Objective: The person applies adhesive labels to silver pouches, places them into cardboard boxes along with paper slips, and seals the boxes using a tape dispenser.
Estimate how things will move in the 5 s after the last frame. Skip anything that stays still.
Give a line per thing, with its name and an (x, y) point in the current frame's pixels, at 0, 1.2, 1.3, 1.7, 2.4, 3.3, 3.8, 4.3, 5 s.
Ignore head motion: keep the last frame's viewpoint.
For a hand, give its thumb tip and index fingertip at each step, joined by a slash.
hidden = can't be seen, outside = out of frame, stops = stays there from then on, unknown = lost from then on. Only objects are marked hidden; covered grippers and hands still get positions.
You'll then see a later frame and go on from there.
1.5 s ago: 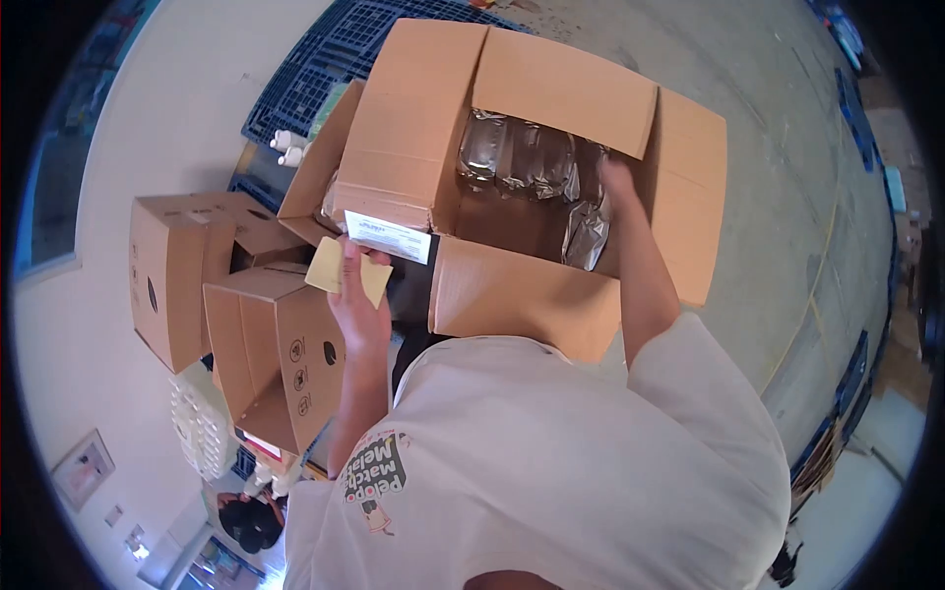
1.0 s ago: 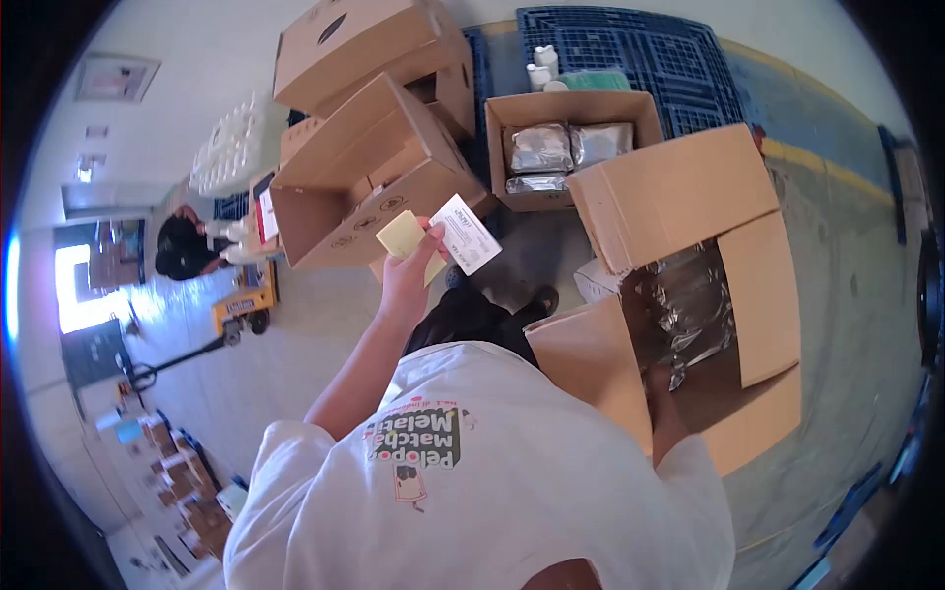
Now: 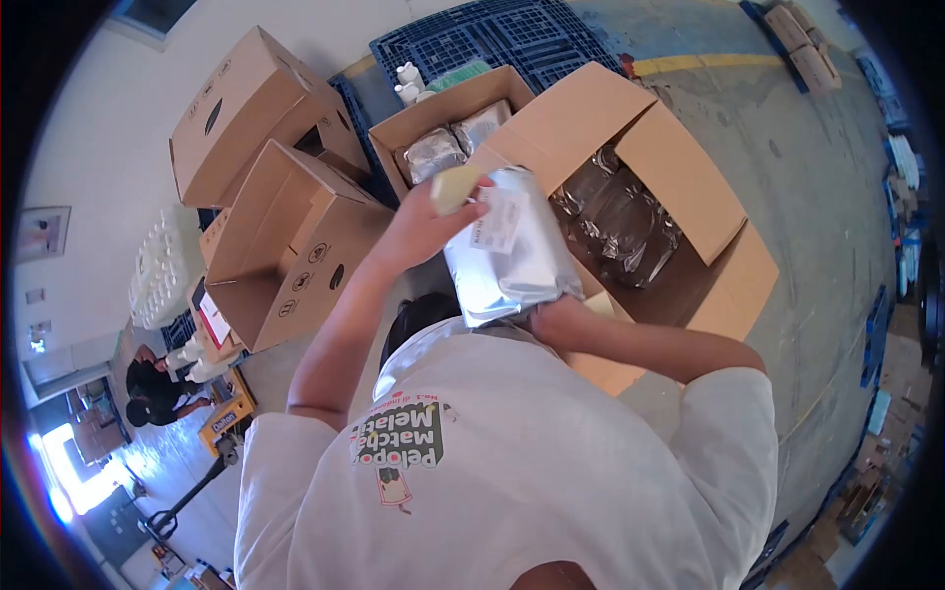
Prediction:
silver foil pouch: (511, 248) (459, 244) (423, 246) (233, 254) (315, 230) (237, 235) hidden hidden hidden
stack of yellow-backed labels: (455, 187) (451, 292) (443, 308) hidden hidden (277, 248) (433, 263) (524, 247) (550, 248)
bunch of yellow backing papers: hidden hidden hidden hidden hidden (340, 334) (489, 289) (579, 261) (639, 283)
white printed label: (496, 220) hidden hidden hidden (324, 233) hidden hidden hidden hidden
left hand: (486, 209)/(484, 186) (449, 267)/(462, 277) (439, 274)/(456, 286) (266, 269)/(306, 259) (323, 269)/(315, 245) (277, 239)/(299, 234) (468, 286)/(471, 262) (568, 275)/(562, 249) (591, 265)/(581, 254)
right hand: (542, 321)/(543, 314) (474, 253)/(470, 244) (438, 253)/(431, 244) (236, 218)/(223, 215) (268, 229)/(275, 227) (332, 324)/(339, 297) (494, 268)/(527, 235) (571, 270)/(572, 262) (614, 275)/(612, 276)

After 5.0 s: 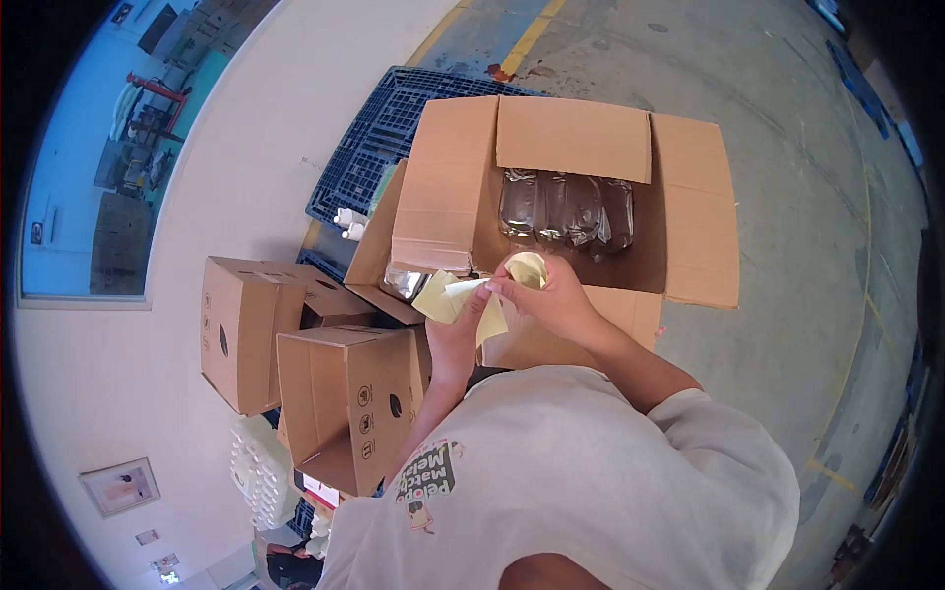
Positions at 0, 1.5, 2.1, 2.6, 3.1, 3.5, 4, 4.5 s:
silver foil pouch: (551, 206) (551, 206) (551, 206) (552, 208) (556, 206) (560, 222) (448, 247) (342, 409)
stack of yellow-backed labels: (446, 299) (478, 325) (451, 282) (386, 354) (390, 378) (382, 376) (320, 299) (315, 423)
bunch of yellow backing papers: (526, 271) (529, 307) (561, 232) (571, 208) (578, 189) (583, 177) (463, 110) (270, 371)
white printed label: (467, 286) hidden (503, 282) (413, 332) (419, 355) (421, 351) (358, 316) (327, 433)
left hand: (482, 289)/(479, 284) (499, 328)/(505, 316) (484, 273)/(484, 276) (393, 335)/(401, 342) (397, 359)/(404, 364) (396, 358)/(398, 362) (342, 305)/(340, 298) (313, 416)/(319, 415)
right hand: (496, 284)/(499, 284) (519, 328)/(514, 323) (543, 244)/(539, 233) (552, 232)/(556, 230) (553, 236)/(555, 229) (577, 191)/(580, 194) (477, 142)/(452, 143) (287, 387)/(288, 381)

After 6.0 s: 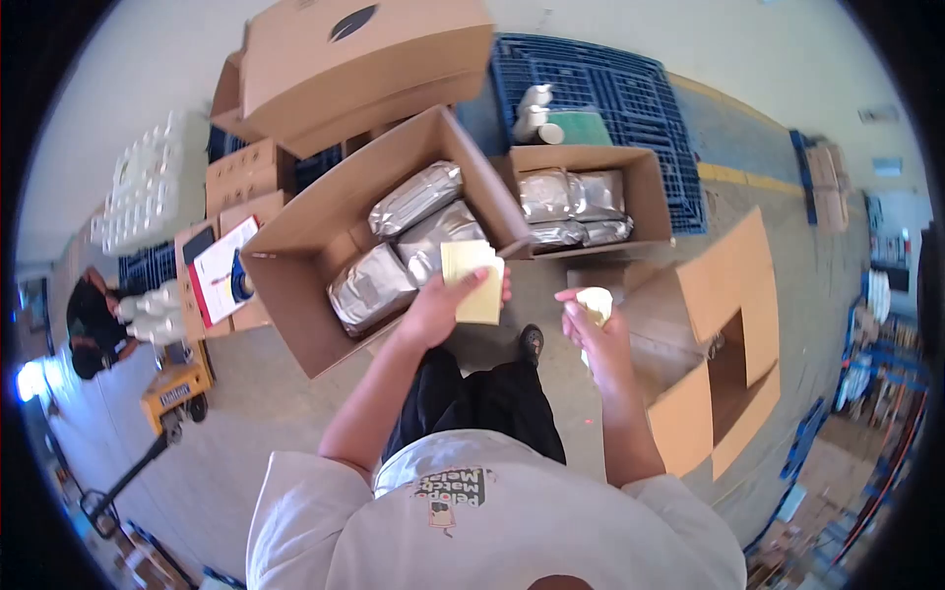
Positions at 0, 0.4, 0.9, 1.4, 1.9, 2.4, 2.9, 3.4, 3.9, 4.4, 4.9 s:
silver foil pouch: (701, 347) (701, 347) (701, 347) (701, 347) (701, 347) (701, 347) (701, 347) (696, 344) (681, 337) (689, 341) (770, 393)
stack of yellow-backed labels: (472, 280) (702, 336) (783, 376) (757, 380) (756, 381) (756, 376) (755, 367) (739, 331) (710, 350) (677, 368) (771, 368)
bunch of yellow backing papers: (594, 308) (753, 365) (782, 396) (767, 400) (760, 405) (764, 395) (764, 385) (687, 357) (674, 360) (696, 349) (797, 415)
white printed label: hidden hidden hidden hidden hidden (752, 403) (752, 397) (739, 339) (709, 344) (690, 358) (776, 390)
left hand: (485, 270)/(497, 270) (724, 353)/(714, 338) (785, 382)/(781, 376) (754, 395)/(751, 393) (756, 402)/(748, 396) (759, 387)/(751, 388) (760, 377)/(751, 378) (749, 337)/(732, 316) (718, 341)/(702, 331) (692, 361)/(674, 352) (776, 385)/(772, 378)
right hand: (571, 305)/(562, 300) (737, 360)/(741, 353) (782, 389)/(783, 387) (764, 410)/(762, 409) (756, 410)/(758, 409) (759, 400)/(758, 400) (758, 390)/(757, 389) (689, 360)/(685, 360) (665, 339)/(663, 339) (699, 354)/(699, 350) (793, 410)/(797, 406)

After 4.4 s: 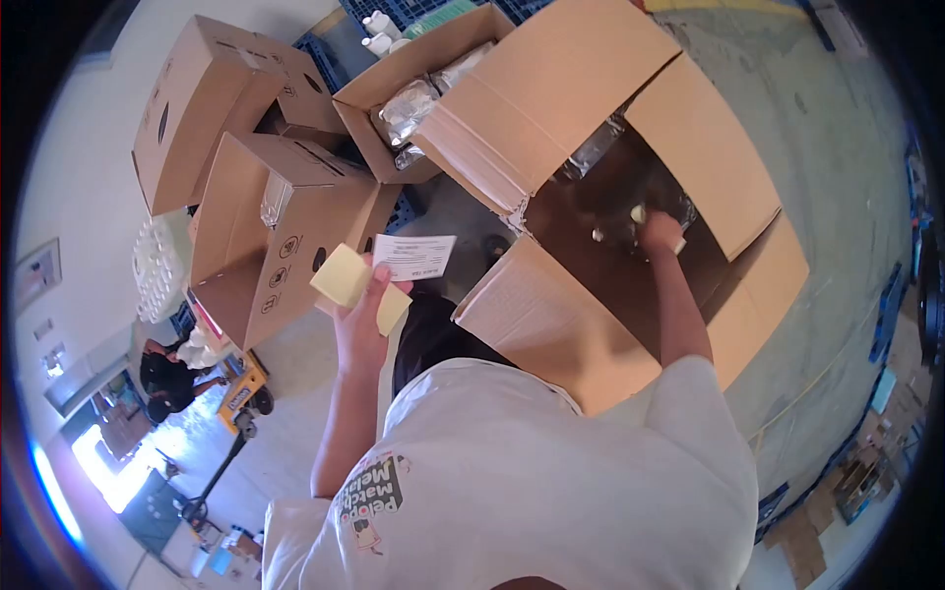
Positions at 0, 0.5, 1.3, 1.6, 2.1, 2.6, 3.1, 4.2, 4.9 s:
silver foil pouch: (628, 206) (684, 289) (224, 351) (190, 336) (211, 273) (241, 254) (245, 262) (247, 248) (250, 245)
stack of yellow-backed labels: (351, 283) (488, 249) (219, 288) (212, 331) (207, 317) (228, 267) hidden hidden (220, 279)
bunch of yellow backing papers: (641, 215) (764, 342) (144, 445) (124, 358) (231, 242) (244, 237) (257, 232) (265, 229) (227, 279)
white printed label: (413, 257) (559, 300) (210, 360) (197, 360) hidden hidden hidden hidden hidden
left hand: (378, 266)/(376, 257) (533, 290)/(534, 270) (217, 293)/(225, 272) (207, 337)/(225, 318) (212, 304)/(196, 312) (234, 262)/(227, 265) (240, 293)/(241, 296) (250, 273)/(241, 259) (223, 285)/(221, 263)
right hand: (646, 222)/(648, 216) (751, 328)/(760, 319) (156, 436)/(152, 414) (132, 359)/(128, 355) (228, 239)/(226, 244) (249, 251)/(248, 253) (257, 227)/(252, 227) (265, 226)/(263, 224) (220, 266)/(218, 252)

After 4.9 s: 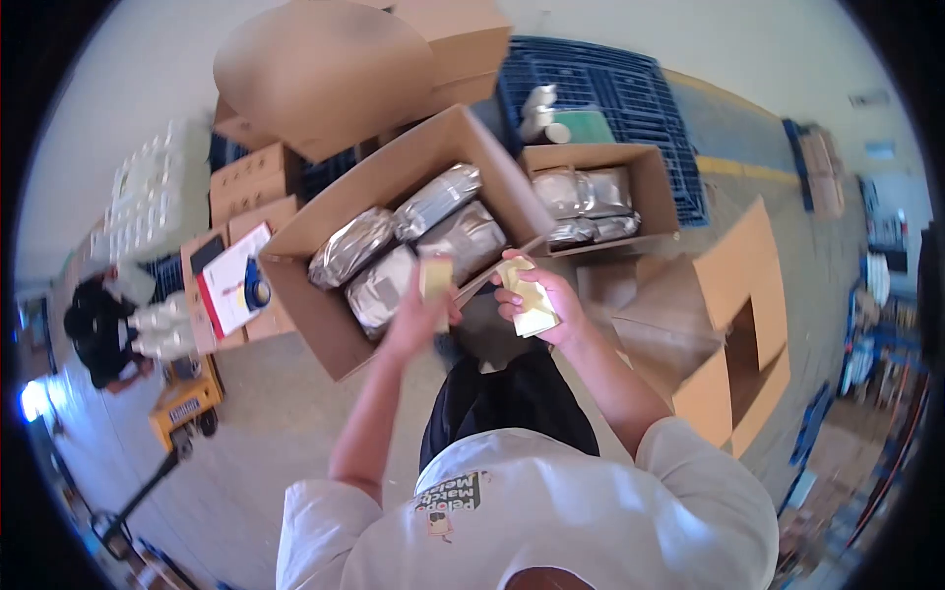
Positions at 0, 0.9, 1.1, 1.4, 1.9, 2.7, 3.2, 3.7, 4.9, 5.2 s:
silver foil pouch: hidden (709, 350) (709, 350) (709, 350) (709, 350) (709, 350) (709, 350) (709, 350) (692, 342) (692, 342)
stack of yellow-backed labels: (436, 283) (758, 360) (772, 358) (777, 358) (779, 364) (769, 373) (779, 382) (774, 355) (706, 344) (701, 344)
bunch of yellow backing papers: (527, 298) (772, 383) (789, 375) (790, 373) (790, 384) (772, 394) (777, 408) (781, 382) (708, 367) (697, 364)
white printed label: hidden hidden hidden hidden hidden (757, 413) (761, 401) (764, 389) (717, 334) (718, 335)
left hand: (451, 295)/(442, 263) (769, 361)/(769, 328) (779, 368)/(779, 337) (782, 371)/(777, 359) (786, 365)/(777, 359) (764, 385)/(761, 382) (773, 400)/(768, 398) (774, 363)/(770, 360) (715, 339)/(704, 337) (715, 341)/(702, 337)
right hand: (526, 276)/(509, 255) (796, 359)/(784, 336) (789, 374)/(787, 355) (787, 370)/(787, 365) (791, 372)/(796, 370) (773, 398)/(771, 391) (779, 415)/(776, 411) (780, 378)/(782, 377) (672, 351)/(675, 355) (696, 347)/(698, 351)

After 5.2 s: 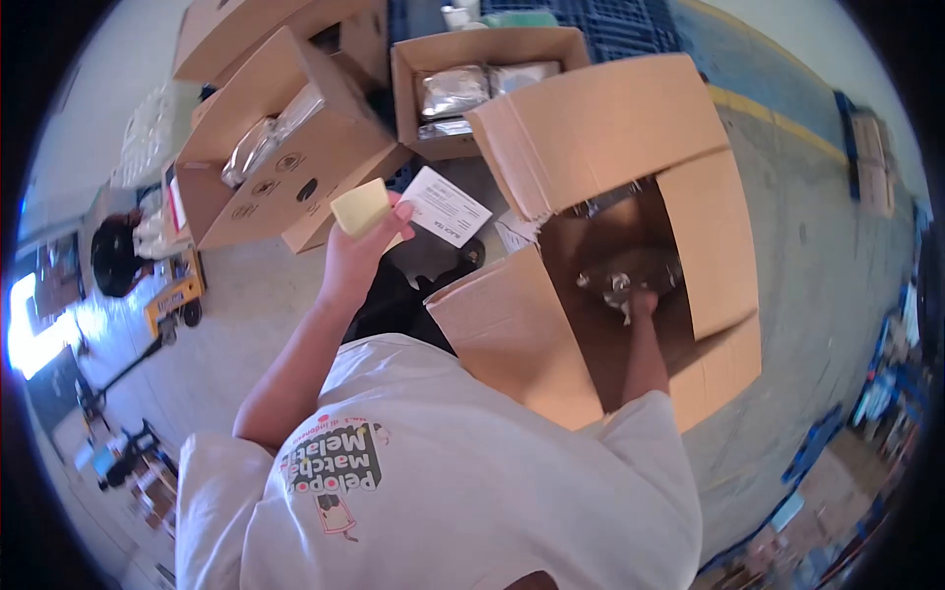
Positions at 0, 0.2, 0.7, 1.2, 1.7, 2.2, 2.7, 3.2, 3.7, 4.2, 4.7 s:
silver foil pouch: (628, 280) (611, 287) (580, 229) hidden hidden hidden hidden hidden (665, 321) (464, 276) (114, 176)
stack of yellow-backed labels: (363, 208) (368, 207) (357, 212) (326, 254) (319, 259) (316, 251) (326, 253) (313, 234) (287, 214) (113, 274) (105, 296)
bunch of yellow backing papers: (626, 311) (663, 328) hidden hidden hidden hidden hidden hidden hidden (575, 499) (90, 266)
white printed label: (444, 206) (449, 214) (435, 215) (381, 255) (371, 258) (365, 247) (375, 250) (370, 232) (370, 214) (155, 308) (100, 284)
left hand: (406, 209)/(399, 204) (406, 208)/(406, 202) (390, 214)/(395, 210) (351, 255)/(353, 253) (342, 255)/(346, 256) (336, 246)/(340, 247) (346, 247)/(350, 248) (338, 244)/(340, 232) (322, 217)/(327, 204) (121, 286)/(133, 257) (103, 285)/(96, 281)
right hand: (627, 286)/(632, 294) (667, 289)/(662, 296) (573, 257)/(595, 272) (531, 184)/(541, 168) (510, 178)/(515, 161) (514, 165)/(514, 149) (494, 181)/(491, 166) (549, 237)/(547, 222) (711, 361)/(714, 360) (752, 487)/(771, 385) (53, 184)/(63, 189)

